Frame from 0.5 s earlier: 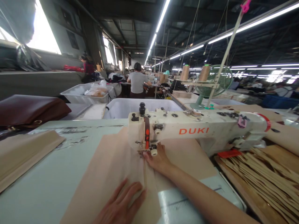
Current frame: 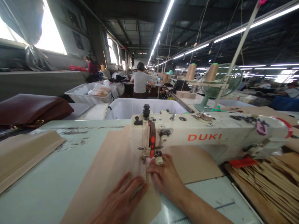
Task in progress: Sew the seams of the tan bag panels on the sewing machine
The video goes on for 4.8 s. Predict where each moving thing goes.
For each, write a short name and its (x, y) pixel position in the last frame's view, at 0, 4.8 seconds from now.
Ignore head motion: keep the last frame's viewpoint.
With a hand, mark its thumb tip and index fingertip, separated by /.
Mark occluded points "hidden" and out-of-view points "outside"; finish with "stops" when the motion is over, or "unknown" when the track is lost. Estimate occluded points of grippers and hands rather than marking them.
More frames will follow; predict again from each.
tan bag panel with zipper: (140, 173) (176, 161)
left hand: (142, 218)/(154, 188) (138, 174)/(141, 175)
right hand: (154, 172)/(144, 172) (157, 160)/(155, 157)

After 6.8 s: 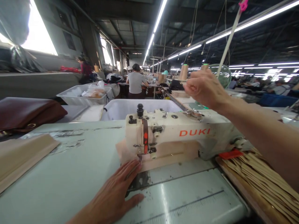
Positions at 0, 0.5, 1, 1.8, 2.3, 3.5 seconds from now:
tan bag panel with zipper: (166, 154) (166, 154) (166, 155) (171, 152) (170, 152) outside

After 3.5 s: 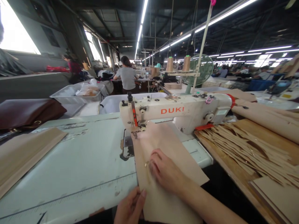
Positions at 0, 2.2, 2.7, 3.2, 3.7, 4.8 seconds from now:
tan bag panel with zipper: (164, 171) (155, 147) (155, 146) (156, 145) (156, 153) (155, 146)

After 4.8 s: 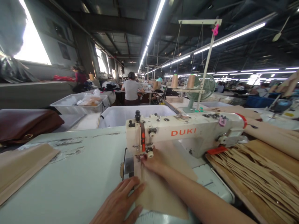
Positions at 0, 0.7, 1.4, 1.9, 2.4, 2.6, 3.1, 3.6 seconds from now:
tan bag panel with zipper: (164, 174) (163, 159) (161, 155) (161, 155) (157, 182) (156, 184) (167, 178) (169, 172)
left hand: (139, 204)/(147, 185) (139, 194)/(148, 172) (140, 185)/(144, 163) (141, 186)/(143, 162) (135, 178)/(139, 167) (138, 190)/(140, 168) (139, 195)/(142, 169) (137, 191)/(141, 166)
right hand: (144, 156)/(144, 155) (148, 175)/(141, 173) (150, 165)/(143, 162) (150, 167)/(143, 161) (159, 159)/(162, 162) (145, 172)/(143, 160) (145, 175)/(142, 162) (145, 171)/(141, 159)

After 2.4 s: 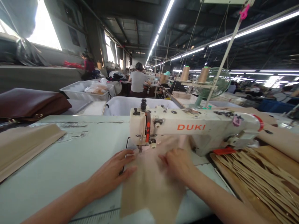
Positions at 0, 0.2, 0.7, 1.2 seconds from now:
tan bag panel with zipper: (156, 174) (155, 176) (167, 172) (169, 166)
left hand: (135, 167)/(139, 157) (137, 179)/(141, 158) (137, 183)/(143, 160) (136, 180)/(141, 157)
right hand: (160, 152)/(163, 155) (146, 163)/(144, 151) (145, 165)/(143, 153) (145, 162)/(142, 150)

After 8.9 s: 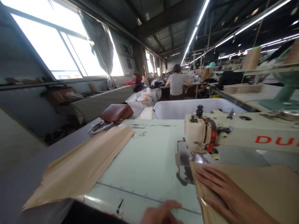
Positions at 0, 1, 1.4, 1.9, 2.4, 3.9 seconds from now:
tan bag panel with zipper: (250, 193) (254, 198) (248, 195) (213, 205) stops
stack of tan fabric panels: (84, 167) (80, 166) (78, 166) (77, 165) (48, 178) (56, 180)
right hand: (207, 199)/(196, 175) (206, 198)/(195, 176) (202, 186)/(192, 166) (149, 201)/(148, 197) (85, 187)/(96, 188) (109, 174)/(112, 186)

